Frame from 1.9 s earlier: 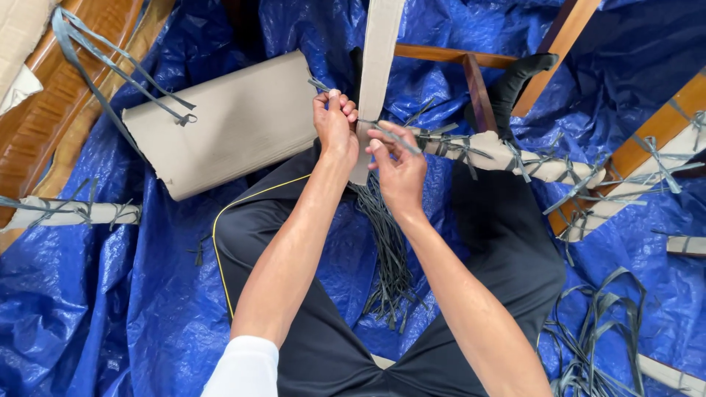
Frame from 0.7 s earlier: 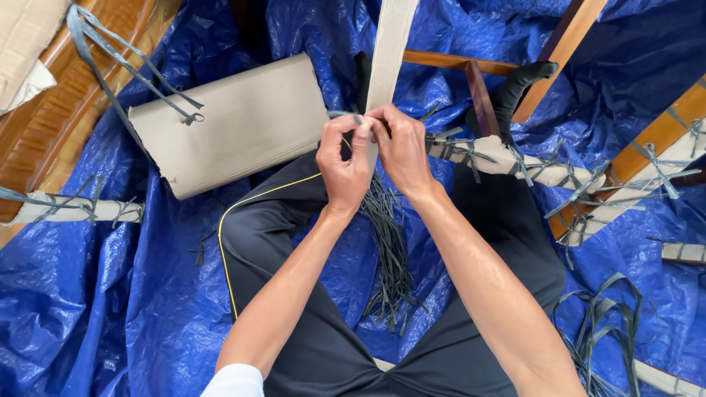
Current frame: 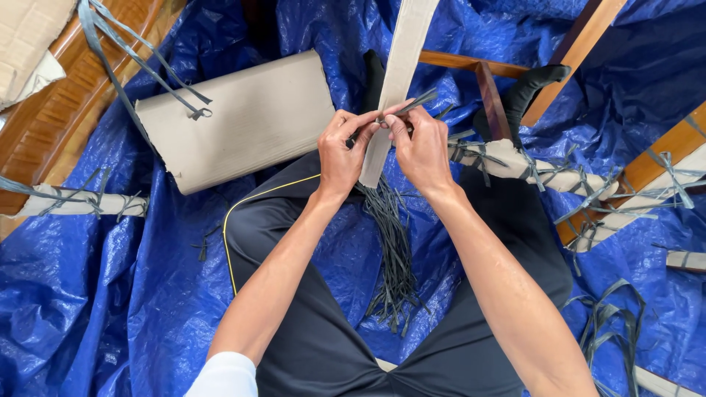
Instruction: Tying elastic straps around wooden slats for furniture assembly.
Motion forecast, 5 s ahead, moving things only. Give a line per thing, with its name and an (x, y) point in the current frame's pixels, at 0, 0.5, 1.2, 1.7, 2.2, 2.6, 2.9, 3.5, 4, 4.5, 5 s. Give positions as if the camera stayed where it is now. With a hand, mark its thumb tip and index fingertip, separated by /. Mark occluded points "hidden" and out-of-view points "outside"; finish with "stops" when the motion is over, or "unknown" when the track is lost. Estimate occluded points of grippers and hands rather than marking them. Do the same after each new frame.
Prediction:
dark grey tying strap: hidden hidden hidden hidden hidden hidden hidden hidden (404, 259) (412, 248) (410, 167)
left hand: (375, 125)/(375, 109) (381, 125)/(376, 119) (377, 123)/(372, 112) (379, 130)/(377, 124) (375, 130)/(373, 124) (376, 136)/(371, 131) (362, 133)/(358, 129) (344, 169)/(344, 158) (371, 185)/(365, 167) (372, 194)/(359, 173) (379, 175)/(366, 146)
right hand: (390, 116)/(388, 114) (388, 112)/(396, 109) (387, 129)/(389, 128) (388, 129)/(387, 130) (380, 121)/(386, 125) (381, 121)/(389, 123) (395, 116)/(405, 121) (398, 245)/(416, 231) (404, 261)/(406, 257) (416, 249)/(414, 248) (415, 169)/(410, 164)

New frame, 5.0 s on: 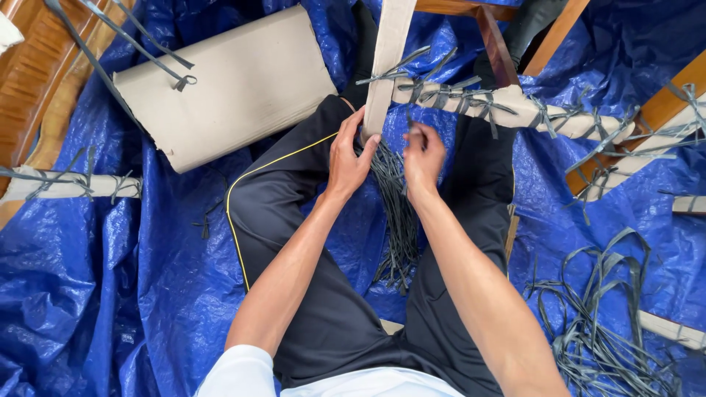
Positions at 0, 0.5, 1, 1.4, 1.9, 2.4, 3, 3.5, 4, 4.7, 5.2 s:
dark grey tying strap: (410, 127) (376, 99) (358, 96) (376, 114) (369, 124) (364, 113) (370, 115) (367, 118) (377, 117) (372, 108) (370, 105)
left hand: (379, 136)/(363, 105) (356, 77)/(374, 83) (350, 94)/(352, 90) (369, 116)/(367, 109) (372, 130)/(378, 112) (365, 121)/(362, 113) (373, 111)/(370, 102) (364, 115)/(364, 106) (375, 105)/(373, 122) (367, 110)/(361, 108) (349, 95)/(348, 98)
right hand: (415, 128)/(410, 124) (389, 102)/(389, 94) (408, 116)/(405, 121) (399, 123)/(400, 128) (376, 124)/(378, 125) (379, 114)/(377, 106) (373, 117)/(370, 111) (378, 123)/(373, 113) (386, 119)/(382, 113) (382, 118)/(387, 117) (394, 116)/(396, 120)

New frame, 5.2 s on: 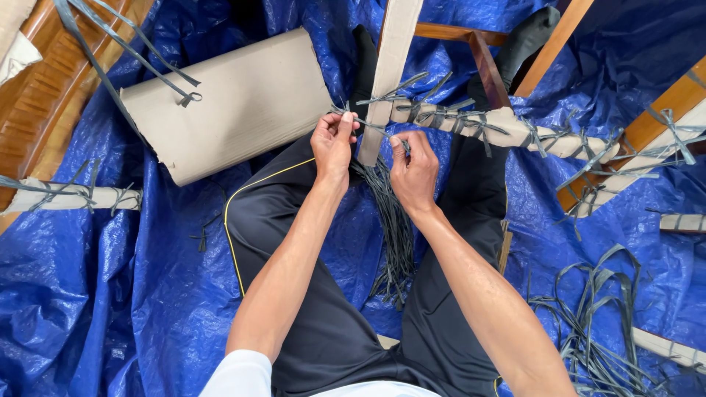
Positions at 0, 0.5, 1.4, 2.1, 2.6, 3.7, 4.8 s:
left hand: (350, 115)/(349, 117) (351, 122)/(349, 122) (353, 119)/(354, 116) (370, 140)/(364, 139) (352, 119)/(361, 110) (370, 130)/(371, 122) (368, 128)/(375, 119)
right hand: (394, 138)/(396, 141) (399, 142)/(400, 143) (383, 137)/(382, 132) (370, 128)/(373, 122) (376, 135)/(370, 128) (380, 130)/(385, 123) (379, 130)/(384, 122)

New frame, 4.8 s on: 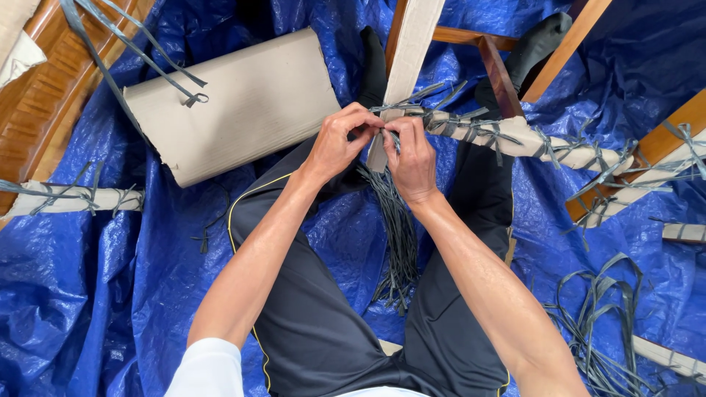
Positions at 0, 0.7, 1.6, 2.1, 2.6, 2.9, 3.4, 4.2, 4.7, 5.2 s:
dark grey tying strap: hidden hidden hidden hidden (403, 233) (418, 225) (425, 211) (426, 161) (362, 118) (368, 140)
left hand: (374, 131)/(381, 123) (378, 133)/(385, 127) (363, 145)/(363, 134) (386, 219)/(385, 215) (397, 239)/(393, 226) (394, 233)/(390, 222) (374, 188)/(361, 155) (351, 143)/(353, 135) (359, 110)/(371, 114) (353, 139)/(356, 132)
right hand: (385, 133)/(391, 126) (389, 136)/(396, 134) (405, 181)/(416, 173) (407, 229)/(423, 215) (405, 233)/(407, 232) (418, 223)/(417, 224) (427, 215)/(425, 218) (430, 160)/(427, 163) (398, 132)/(398, 132) (403, 169)/(404, 174)

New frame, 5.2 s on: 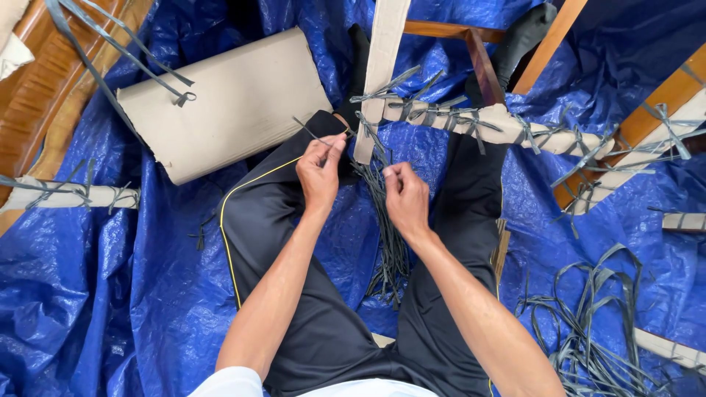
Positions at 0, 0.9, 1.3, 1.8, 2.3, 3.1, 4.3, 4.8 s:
dark grey tying strap: (353, 141) (359, 169) (354, 175) (355, 172) (355, 169) (356, 164) stops
left hand: (338, 141)/(341, 134) (360, 173)/(363, 163) (360, 171)/(363, 161) (358, 173)/(361, 165) (354, 178)/(342, 167) (346, 158)/(356, 146) (356, 155)/(351, 153) (352, 146)/(357, 149)
right hand: (389, 169)/(391, 174) (379, 159)/(408, 130) (372, 193)/(376, 195) (368, 177)/(366, 158) (365, 164)/(362, 154) (362, 168)/(356, 157) (366, 161)/(369, 155) (366, 160)/(369, 157)

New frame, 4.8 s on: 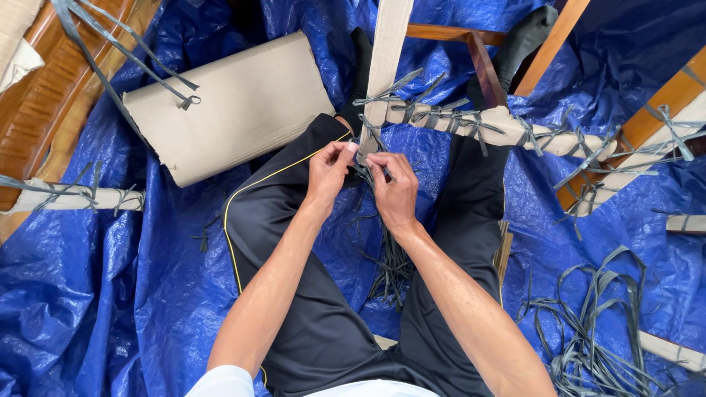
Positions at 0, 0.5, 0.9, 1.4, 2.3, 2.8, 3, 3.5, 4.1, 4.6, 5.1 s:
dark grey tying strap: (360, 161) (357, 147) (350, 144) (363, 152) (365, 154) (363, 159) stops
left hand: (355, 147)/(360, 151) (325, 127)/(327, 132) (325, 131)/(327, 132) (352, 146)/(353, 136) (353, 144)/(352, 142) (352, 143)/(351, 142) (353, 143)/(350, 143) (354, 144)/(357, 148) (358, 150)/(357, 145) stops
right hand: (369, 161)/(372, 158) (393, 162)/(395, 165) (383, 171)/(405, 148) (376, 163)/(378, 164) (372, 160)/(381, 162) (376, 161)/(374, 164) (379, 161)/(373, 165) (369, 167)/(363, 173) (362, 170)/(354, 176) (366, 162)/(365, 166) (366, 162)/(363, 162)

